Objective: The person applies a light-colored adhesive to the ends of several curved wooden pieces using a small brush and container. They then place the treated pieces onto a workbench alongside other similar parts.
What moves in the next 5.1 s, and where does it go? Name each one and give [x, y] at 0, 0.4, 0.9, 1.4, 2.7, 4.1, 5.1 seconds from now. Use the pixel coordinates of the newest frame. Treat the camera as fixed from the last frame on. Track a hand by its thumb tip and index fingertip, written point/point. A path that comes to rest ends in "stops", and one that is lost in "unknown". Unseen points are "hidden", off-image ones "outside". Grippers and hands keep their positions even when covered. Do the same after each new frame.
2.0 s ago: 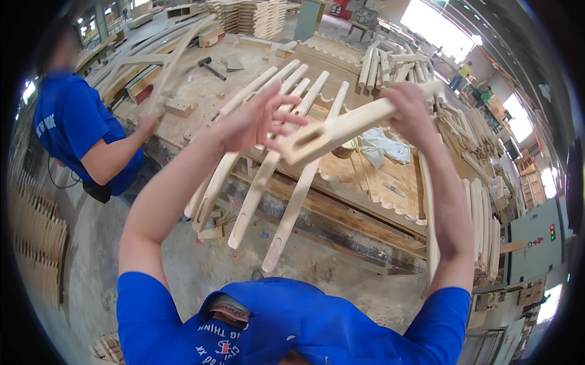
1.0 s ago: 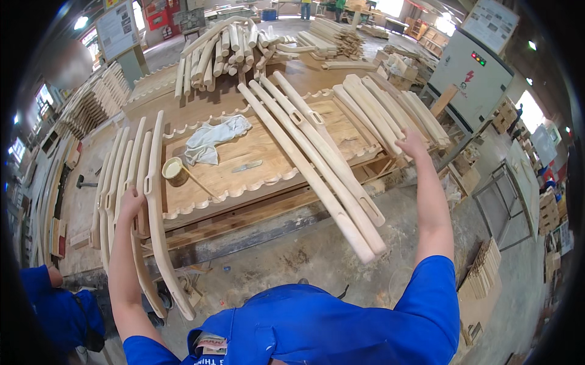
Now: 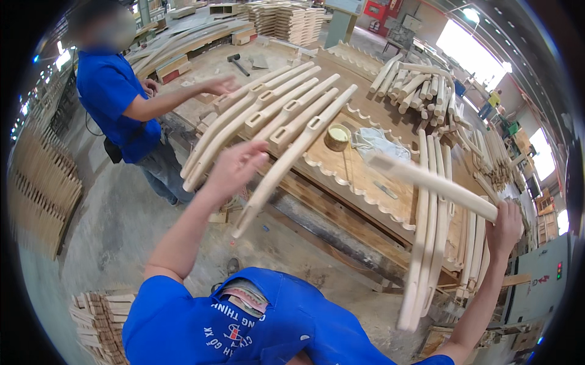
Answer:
short slotted wooden piece: [434, 185] [280, 164] [224, 104] [229, 96] [259, 96] [253, 96] hidden
long curved wooden piece: [297, 146] [297, 146] [297, 146] [297, 146] [298, 130] [323, 146] [323, 146]
left hand: [264, 160]/[264, 146] [237, 216]/[251, 176] [197, 164]/[205, 138] [205, 175]/[213, 138] [248, 115]/[255, 110] [201, 151]/[205, 136] [348, 204]/[348, 205]
right hand: [493, 216]/[499, 203] [373, 128]/[364, 100] [184, 192]/[216, 159] [189, 188]/[222, 153] [227, 205]/[258, 186] [190, 185]/[198, 176] [425, 327]/[426, 322]

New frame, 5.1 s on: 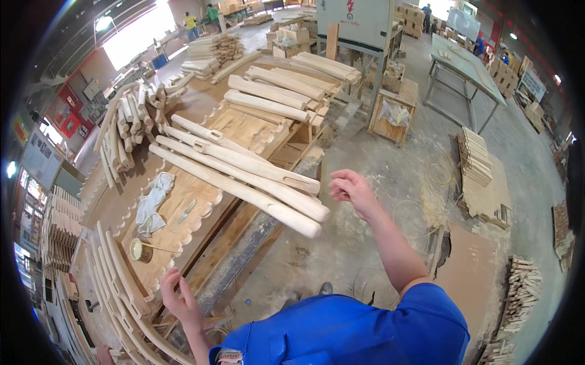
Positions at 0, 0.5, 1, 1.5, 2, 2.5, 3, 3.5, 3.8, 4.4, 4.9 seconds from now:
bundle of short wooden pieces: [270, 93] [270, 93] [270, 93] [270, 93] [278, 99] [302, 99] [306, 116] [245, 188] [231, 218] [241, 327] [275, 340]
short wooden piece with tenon: hidden hidden hidden hidden [299, 118] [299, 118] [298, 118] [297, 118] [298, 96] [346, 136] [295, 358]
short curved wooden piece: [285, 83] [285, 83] [286, 84] [298, 75] [298, 75] [298, 75] [298, 75] [298, 75] [298, 75] hidden hidden
left hand: [180, 279]/[181, 279] [233, 164]/[236, 155] [328, 137]/[320, 140] [325, 115]/[327, 119] [327, 179]/[326, 181] [331, 125]/[335, 127] [320, 92]/[313, 97] [266, 150]/[240, 172] [248, 189]/[220, 214] [246, 346]/[235, 330] [288, 356]/[270, 355]
right hand: [337, 180]/[332, 177] [330, 129]/[330, 128] [307, 105]/[308, 109] [327, 99]/[330, 91] [318, 125]/[297, 106] [337, 90]/[326, 85] [362, 99]/[343, 107] [297, 117]/[295, 126] [313, 105]/[317, 106] [370, 186]/[338, 171] [351, 311]/[327, 313]

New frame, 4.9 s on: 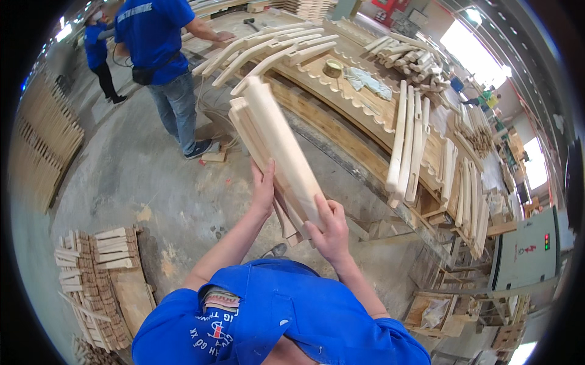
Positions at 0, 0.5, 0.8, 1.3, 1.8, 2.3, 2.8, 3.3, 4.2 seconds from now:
bundle of short wooden pieces: [265, 164] [279, 158] [306, 142] [346, 101] [320, 83] [317, 80] [305, 65] [267, 41] [254, 25]
left hand: [268, 160]/[260, 151] [273, 169]/[278, 162] [299, 163]/[304, 160] [343, 141]/[327, 103] [321, 114]/[304, 82] [317, 114]/[302, 81] [311, 99]/[294, 79] [250, 28]/[260, 29] [250, 9]/[248, 13]
right hand: [311, 223]/[320, 195] [298, 207]/[307, 177] [304, 185]/[314, 158] [353, 130]/[341, 126] [328, 94]/[321, 95] [326, 97]/[319, 98] [342, 90]/[350, 94] [356, 82]/[359, 87] [354, 84]/[354, 87]

